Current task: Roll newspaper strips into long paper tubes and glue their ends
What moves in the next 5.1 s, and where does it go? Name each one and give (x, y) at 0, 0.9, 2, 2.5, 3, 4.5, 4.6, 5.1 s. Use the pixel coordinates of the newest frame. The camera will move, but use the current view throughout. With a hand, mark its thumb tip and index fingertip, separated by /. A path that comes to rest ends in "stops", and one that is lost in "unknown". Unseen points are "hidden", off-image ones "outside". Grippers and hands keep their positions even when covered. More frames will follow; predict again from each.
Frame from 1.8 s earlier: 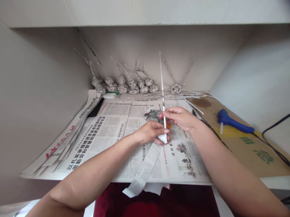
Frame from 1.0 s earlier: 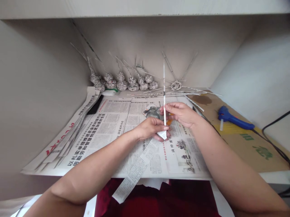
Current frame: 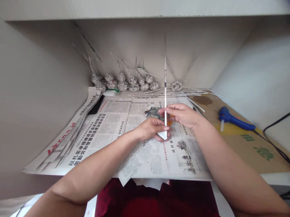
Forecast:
rolled newspaper tube: (165, 90) (168, 85) (171, 82) (173, 82) (173, 80) (142, 71) (139, 71) (140, 73)
left hand: (172, 129)/(172, 131) (171, 129)/(171, 131) (171, 129)/(172, 131) (172, 130)/(172, 132) (172, 131)/(172, 132) (159, 110)/(155, 113) stops
right hand: (165, 108)/(162, 111) (165, 107)/(163, 111) (167, 108)/(163, 110) (168, 105)/(166, 109) (168, 104)/(165, 106) (158, 119)/(156, 118) (156, 121)/(155, 121) (156, 118)/(159, 123)

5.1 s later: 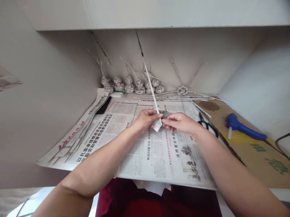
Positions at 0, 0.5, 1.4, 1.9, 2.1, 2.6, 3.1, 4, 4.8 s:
rolled newspaper tube: (148, 77) (160, 77) (174, 80) (178, 80) (183, 79) (223, 89) (218, 101) (196, 107) (189, 104)
left hand: (164, 114)/(160, 117) (170, 124)/(166, 125) (172, 135)/(174, 134) (172, 136)/(174, 133) (171, 134)/(173, 130) (157, 117)/(159, 113) (151, 113)/(152, 106) (129, 95)/(129, 95) (126, 95)/(126, 95)
right hand: (162, 122)/(164, 127) (171, 111)/(168, 115) (169, 114)/(165, 116) (170, 112)/(167, 114) (172, 109)/(172, 112) (173, 106)/(173, 107) (172, 107)/(171, 108) (162, 118)/(159, 112) (159, 118)/(161, 111)

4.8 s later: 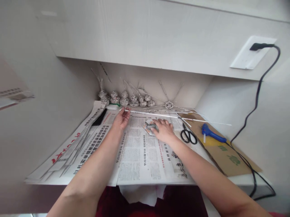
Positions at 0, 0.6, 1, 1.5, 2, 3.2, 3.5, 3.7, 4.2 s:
rolled newspaper tube: (174, 116) (173, 134) (167, 151) (165, 156) (166, 159) (167, 159) (167, 161) (165, 158) (166, 161)
right hand: (152, 128)/(154, 122) (193, 147)/(190, 142) (185, 168)/(183, 172) (185, 177)/(182, 182) (187, 183)/(185, 197) (178, 176)/(178, 180) (178, 172)/(183, 190) (179, 176)/(180, 181) (185, 179)/(185, 199)

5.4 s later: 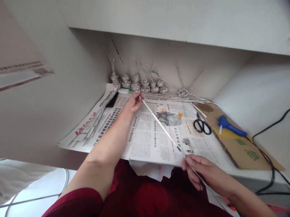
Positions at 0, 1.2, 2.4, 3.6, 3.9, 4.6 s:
rolled newspaper tube: (177, 146) (177, 151) (179, 148) (180, 140) (179, 144) (180, 144)
left hand: (140, 91)/(140, 92) (148, 95)/(148, 96) (145, 95)/(149, 95) (143, 93)/(147, 95) (143, 92)/(147, 94) (146, 93)/(149, 95)
right hand: (186, 156)/(184, 168) (170, 136)/(169, 146) (162, 122)/(161, 129) (161, 120)/(164, 124) (162, 118)/(161, 126) (164, 116)/(161, 125)

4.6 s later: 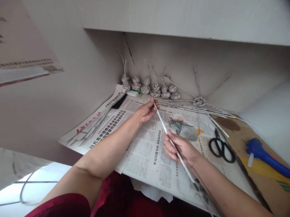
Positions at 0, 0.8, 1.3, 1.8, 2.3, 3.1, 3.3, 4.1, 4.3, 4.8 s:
rolled newspaper tube: (187, 170) (186, 172) (189, 176) (189, 179) (189, 176) (189, 177) (189, 177) (190, 177) (193, 176) (198, 183)
left hand: (153, 98)/(156, 101) (155, 99)/(157, 103) (154, 100)/(158, 103) (162, 107)/(164, 108) (162, 108)/(164, 108) (161, 107)/(164, 106) (160, 105)/(163, 106) stops
right hand: (170, 129)/(165, 139) (165, 134)/(165, 142) (169, 130)/(164, 139) (169, 129)/(166, 138) (169, 129)/(166, 137) (169, 129)/(167, 137) (170, 129)/(168, 137) (169, 129)/(168, 135) (171, 128)/(168, 136) (172, 128)/(168, 137)

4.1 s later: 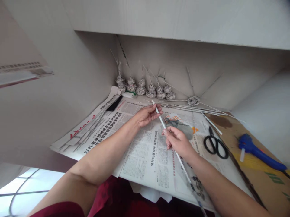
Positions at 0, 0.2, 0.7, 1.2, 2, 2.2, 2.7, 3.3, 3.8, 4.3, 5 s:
rolled newspaper tube: (187, 175) (189, 175) (194, 182) (191, 180) (192, 177) (190, 178) (189, 173) (186, 174) (190, 174) (191, 174) (195, 176)

